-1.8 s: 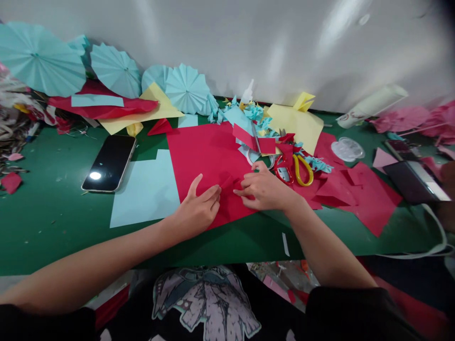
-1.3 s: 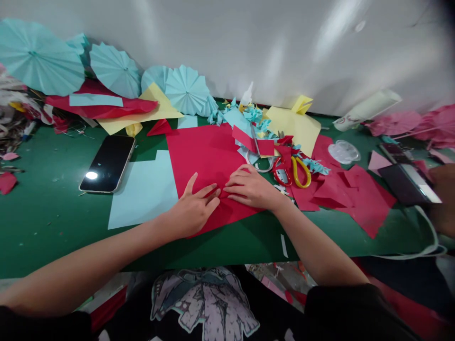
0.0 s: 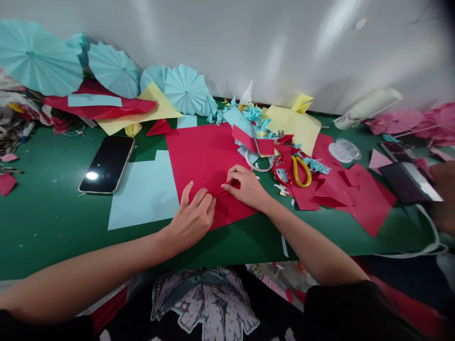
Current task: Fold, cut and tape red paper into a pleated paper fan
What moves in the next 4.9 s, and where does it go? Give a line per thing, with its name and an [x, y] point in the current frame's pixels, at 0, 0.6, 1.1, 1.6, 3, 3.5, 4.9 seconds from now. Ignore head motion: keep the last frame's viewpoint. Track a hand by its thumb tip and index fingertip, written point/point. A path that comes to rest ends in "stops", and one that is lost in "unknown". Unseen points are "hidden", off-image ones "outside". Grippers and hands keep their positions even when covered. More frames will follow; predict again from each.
left hand: [210, 208]/[215, 199] [213, 214]/[217, 203] [213, 212]/[213, 205] [212, 215]/[212, 211] [216, 209]/[217, 195] [215, 208]/[218, 194] [214, 209]/[224, 198]
right hand: [221, 185]/[230, 186] [222, 183]/[229, 186] [223, 183]/[230, 187] [223, 183]/[231, 186] [226, 177]/[234, 178] [227, 183]/[233, 180] [228, 187]/[226, 189]

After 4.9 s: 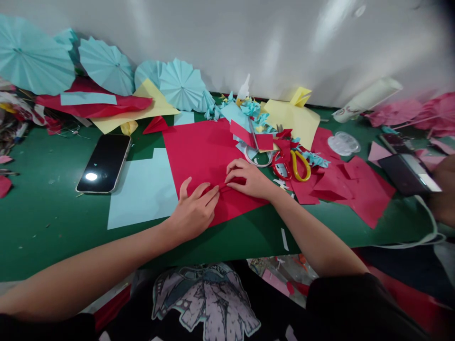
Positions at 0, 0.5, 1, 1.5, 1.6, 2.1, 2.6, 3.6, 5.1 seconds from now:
folded red paper piece: [222, 189] [222, 185] [224, 182] [223, 182] [222, 182] [218, 178] [214, 171] [209, 176] [214, 192]
left hand: [213, 206]/[223, 194] [214, 206]/[221, 195] [213, 204]/[221, 190] [212, 202]/[221, 190] [211, 200]/[220, 189] [205, 187]/[208, 186] [207, 184]/[203, 173] [215, 187]/[210, 180] [205, 184]/[208, 189]
right hand: [227, 183]/[226, 185] [238, 184]/[229, 188] [233, 183]/[234, 181] [230, 182]/[222, 175] [229, 182]/[221, 175] [226, 172]/[224, 167] [212, 181]/[222, 170] [215, 180]/[216, 182] [222, 185]/[222, 193]

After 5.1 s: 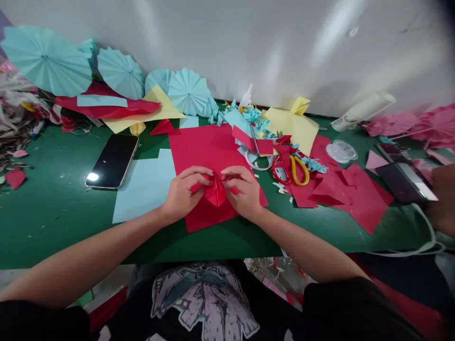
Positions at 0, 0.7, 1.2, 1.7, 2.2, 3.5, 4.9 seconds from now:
folded red paper piece: [216, 190] [215, 195] [215, 198] [216, 178] [216, 182] [208, 178] [218, 188]
left hand: [208, 182]/[211, 187] [208, 185]/[207, 190] [210, 183]/[213, 189] [214, 186]/[211, 186] [214, 187]/[205, 194] [209, 172]/[203, 175] [214, 189]/[204, 199]
right hand: [224, 184]/[223, 191] [224, 188]/[224, 199] [223, 189]/[223, 199] [218, 183]/[219, 183] [216, 184]/[225, 190] [212, 195]/[220, 206] [220, 182]/[222, 184]

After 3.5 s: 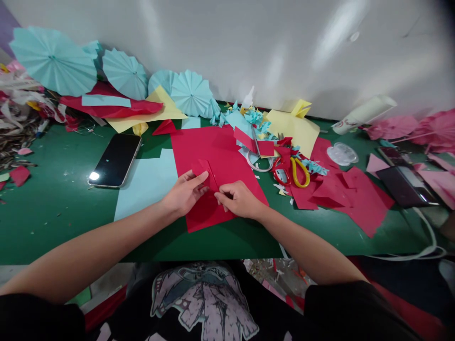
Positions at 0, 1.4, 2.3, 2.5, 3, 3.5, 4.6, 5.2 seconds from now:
folded red paper piece: [209, 178] [219, 188] [220, 182] [222, 181] [215, 170] [214, 168] [216, 169] [215, 134]
scissors with red and yellow handles: [289, 169] [289, 169] [289, 169] [289, 169] [287, 168] [286, 166] [307, 133] [274, 153]
left hand: [211, 173]/[205, 176] [215, 189]/[205, 199] [212, 183]/[202, 192] [213, 182]/[203, 192] [207, 174]/[202, 185] [208, 173]/[200, 186] [209, 174]/[200, 185] [207, 141]/[204, 148]
right hand: [213, 195]/[221, 207] [221, 182]/[223, 185] [219, 186]/[216, 186] [219, 183]/[217, 185] [287, 160]/[296, 152] [283, 165]/[285, 164] [321, 130]/[305, 131] [270, 150]/[260, 161]

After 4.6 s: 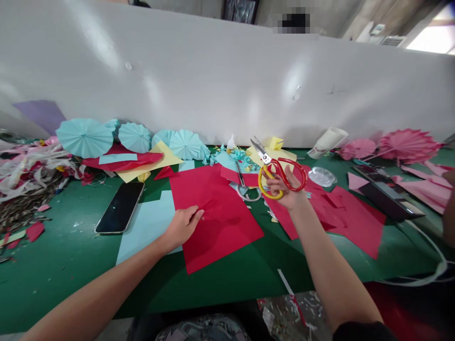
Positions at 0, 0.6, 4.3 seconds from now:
folded red paper piece: [208, 206] [203, 177] [207, 170]
scissors with red and yellow handles: [275, 169] [251, 188] [219, 201]
left hand: [202, 210]/[196, 222] [197, 184]/[196, 189] [206, 172]/[204, 183]
right hand: [286, 164]/[274, 167] [249, 185]/[244, 194] [222, 209]/[221, 221]

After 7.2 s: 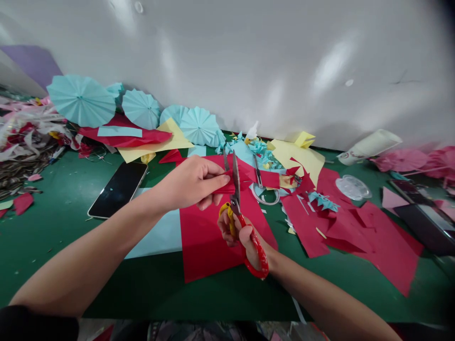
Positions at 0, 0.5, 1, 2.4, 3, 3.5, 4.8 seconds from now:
folded red paper piece: [227, 176] [227, 176] [210, 178] [206, 176] [209, 176] [221, 185] [228, 182]
scissors with red and yellow handles: [237, 210] [236, 210] [235, 209] [247, 210] stops
left hand: [231, 180]/[218, 201] [229, 180]/[216, 201] [214, 180]/[196, 195] [203, 181]/[200, 180] [205, 180]/[201, 184] [221, 193]/[210, 195] [220, 180]/[213, 186]

